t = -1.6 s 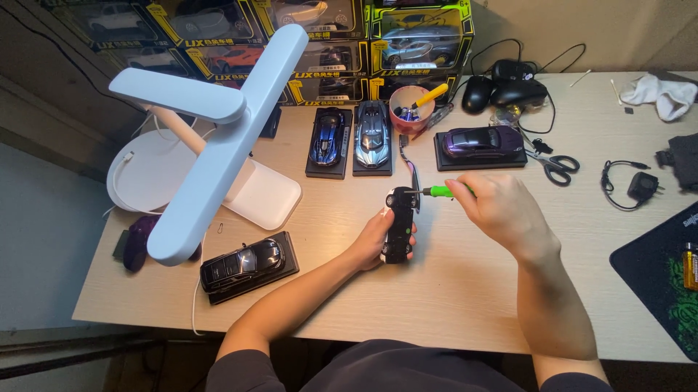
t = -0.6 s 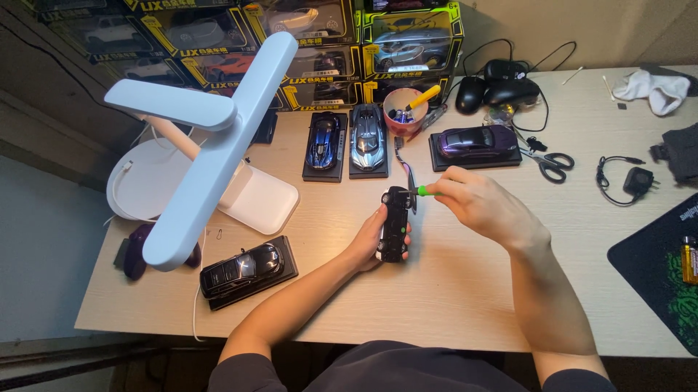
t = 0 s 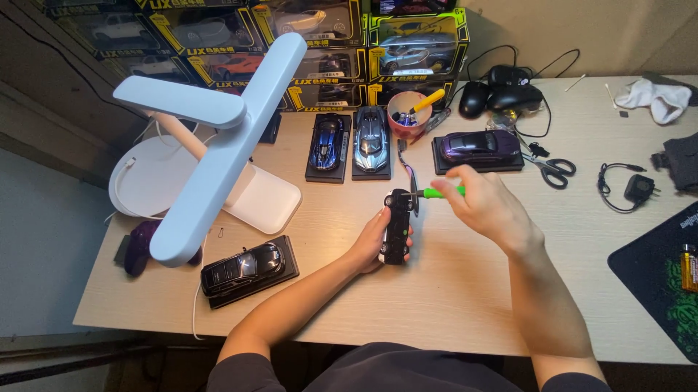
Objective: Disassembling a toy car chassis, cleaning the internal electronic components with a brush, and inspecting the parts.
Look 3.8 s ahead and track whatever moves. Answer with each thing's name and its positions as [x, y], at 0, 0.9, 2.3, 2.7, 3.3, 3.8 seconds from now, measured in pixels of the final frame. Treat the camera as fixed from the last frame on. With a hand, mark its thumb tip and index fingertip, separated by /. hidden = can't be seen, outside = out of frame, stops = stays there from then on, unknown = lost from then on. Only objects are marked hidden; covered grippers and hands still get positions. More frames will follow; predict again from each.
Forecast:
green-handled screwdriver: [436, 193] [435, 193] [436, 194] [437, 193] [436, 193] [475, 168]
white toy car body shell: [386, 223] [386, 224] [385, 223] [384, 223] [384, 219] [384, 208]
black toy car chassis with electronics: [397, 226] [396, 226] [396, 226] [396, 226] [396, 226] [396, 206]
left hand: [390, 206]/[404, 210] [391, 206]/[405, 207] [391, 206]/[404, 212] [390, 206]/[403, 212] [392, 209]/[401, 213] [399, 217]/[393, 185]
right hand: [439, 181]/[449, 179] [439, 186]/[448, 198] [433, 200]/[432, 189] [440, 200]/[436, 190] [440, 192]/[442, 196] [485, 177]/[485, 162]

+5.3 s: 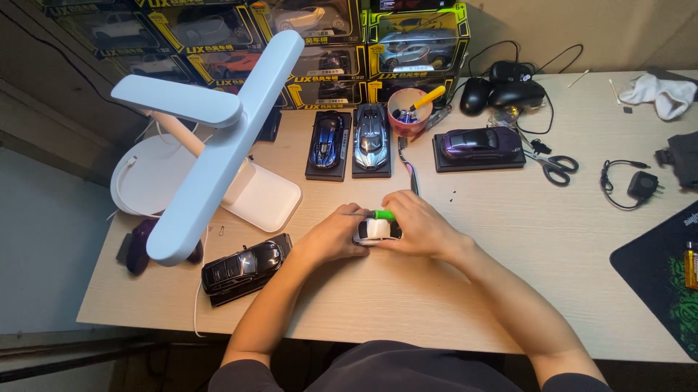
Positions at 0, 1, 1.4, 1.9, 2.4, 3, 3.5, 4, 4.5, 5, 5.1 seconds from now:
left hand: [369, 255]/[372, 215] [367, 250]/[370, 219] [371, 254]/[374, 219] [393, 251]/[390, 219] [391, 251]/[386, 220] [392, 249]/[386, 217] [397, 250]/[379, 223] [400, 248]/[385, 216] [376, 252]/[371, 216] stops
right hand: [376, 246]/[390, 220] [388, 247]/[384, 219] [411, 248]/[405, 222] [408, 247]/[404, 221] [413, 249]/[406, 225] [415, 246]/[405, 223] [415, 241]/[404, 219] [417, 249]/[409, 222] [411, 248]/[407, 217] stops

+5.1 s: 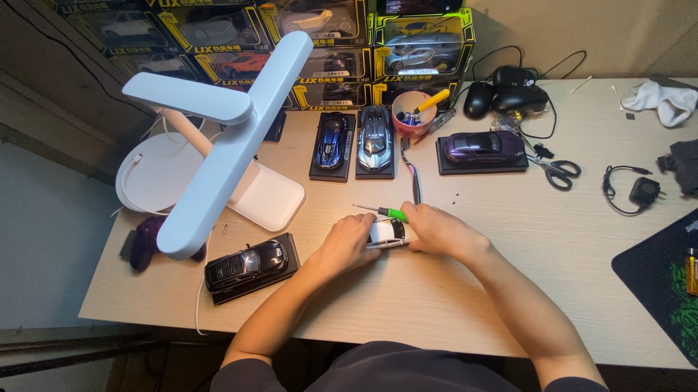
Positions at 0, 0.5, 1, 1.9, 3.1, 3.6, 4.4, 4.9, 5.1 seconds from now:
green-handled screwdriver: [395, 213] [426, 191] [587, 235] [522, 245] stops
white toy car body shell: [386, 232] [397, 210] [545, 234] [545, 228] stops
left hand: [377, 253]/[372, 221] [394, 239]/[374, 184] [391, 251]/[391, 211] [397, 249]/[381, 224] [400, 253]/[384, 227] [397, 260]/[381, 231] [397, 260]/[382, 231] [401, 248]/[392, 215] [397, 243]/[395, 215]
right hand: [413, 251]/[410, 220] [419, 232]/[432, 201] [549, 260]/[586, 253] [522, 259]/[528, 260] [436, 254]/[438, 230] [407, 258]/[396, 216] [405, 256]/[395, 222] [408, 245]/[406, 199] [409, 242]/[408, 194]

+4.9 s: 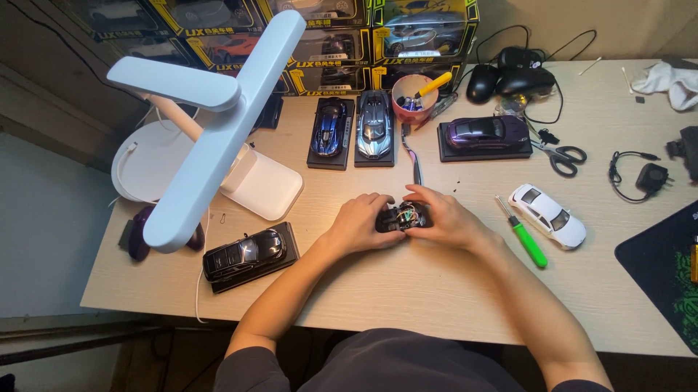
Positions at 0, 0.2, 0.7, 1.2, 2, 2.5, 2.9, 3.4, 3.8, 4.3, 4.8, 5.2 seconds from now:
black toy car seat insert: [386, 220] [385, 219] [388, 227] [386, 233] [394, 232] [384, 227] [345, 203] [342, 200] [360, 173] [404, 161] [397, 179] [398, 182]
purple and black toothbrush: [414, 160] [414, 160] [414, 160] [414, 160] [414, 160] [414, 160] [414, 160] [413, 162] [444, 141] [458, 150] [429, 165] [427, 178]
left hand: [400, 237]/[391, 204] [396, 232]/[394, 203] [392, 238]/[398, 211] [393, 245]/[396, 217] [389, 245]/[398, 217] [384, 226]/[391, 203] [364, 205]/[345, 182] [343, 215]/[339, 188] [348, 166]/[362, 154] [389, 133]/[417, 147] [387, 148]/[417, 167] [388, 150]/[419, 168]
right hand: [408, 234]/[406, 187] [409, 231]/[408, 182] [411, 237]/[411, 195] [408, 246]/[409, 199] [410, 250]/[405, 198] [408, 252]/[405, 197] [416, 241]/[409, 206] [410, 172]/[423, 151] [452, 169]/[447, 133] [460, 166]/[445, 130] [435, 174]/[419, 163] [433, 181]/[418, 172]

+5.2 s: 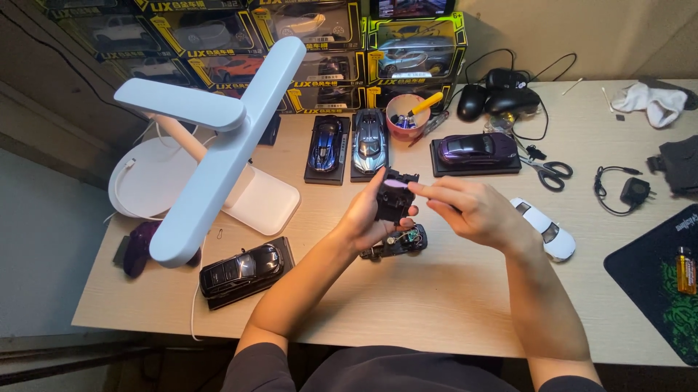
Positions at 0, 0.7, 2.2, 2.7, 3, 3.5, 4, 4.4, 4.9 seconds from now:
black toy car seat insert: [395, 196] [395, 197] [386, 187] [377, 179] [364, 172] [365, 171] [371, 176] [373, 184] [382, 186]
purple and black toothbrush: [423, 193] [428, 185] [423, 201] [413, 204] [407, 194] [398, 204] [431, 183] [422, 197] [436, 185]
left hand: [385, 166]/[415, 183] [389, 167]/[416, 184] [375, 160]/[401, 174] [355, 159]/[388, 165] [330, 161]/[370, 158] [330, 163]/[365, 155] [365, 160]/[371, 158] [372, 161]/[380, 163] [368, 155]/[389, 164]
right hand: [429, 195]/[415, 187] [431, 196]/[418, 189] [425, 206]/[414, 204] [420, 212]/[402, 204] [415, 206]/[401, 198] [402, 213]/[389, 206] [429, 195]/[424, 188] [428, 203]/[422, 206] [438, 194]/[432, 196]

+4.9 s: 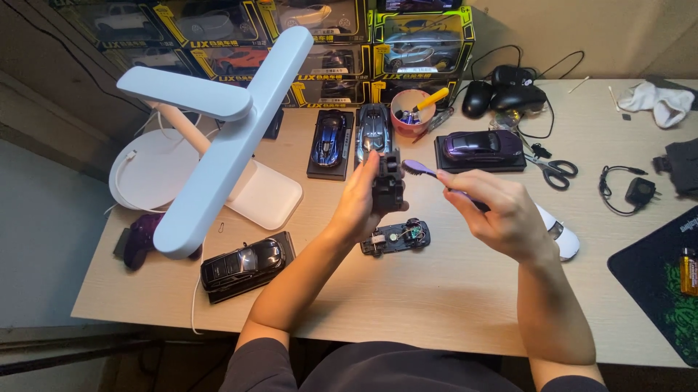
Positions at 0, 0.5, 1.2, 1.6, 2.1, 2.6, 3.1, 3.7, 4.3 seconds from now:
black toy car seat insert: [387, 182] [395, 192] [400, 196] [401, 198] [402, 198] [399, 185] [400, 187] [395, 182] [406, 185]
purple and black toothbrush: [444, 181] [438, 189] [435, 191] [428, 200] [438, 180] [448, 179] [448, 180] [440, 193] [441, 185]
left hand: [374, 151]/[394, 160] [373, 158]/[407, 170] [366, 161]/[408, 169] [367, 161]/[412, 175] [370, 160]/[419, 174] [405, 167]/[412, 170] [398, 174]/[407, 170] [408, 186]/[397, 161] [426, 213]/[417, 166]
right hand: [445, 191]/[439, 192] [443, 196]/[439, 201] [443, 200]/[434, 199] [438, 207]/[428, 206] [445, 191]/[431, 185] [455, 191]/[442, 171] [453, 191]/[443, 178] [446, 205]/[429, 191] [448, 195]/[434, 186]

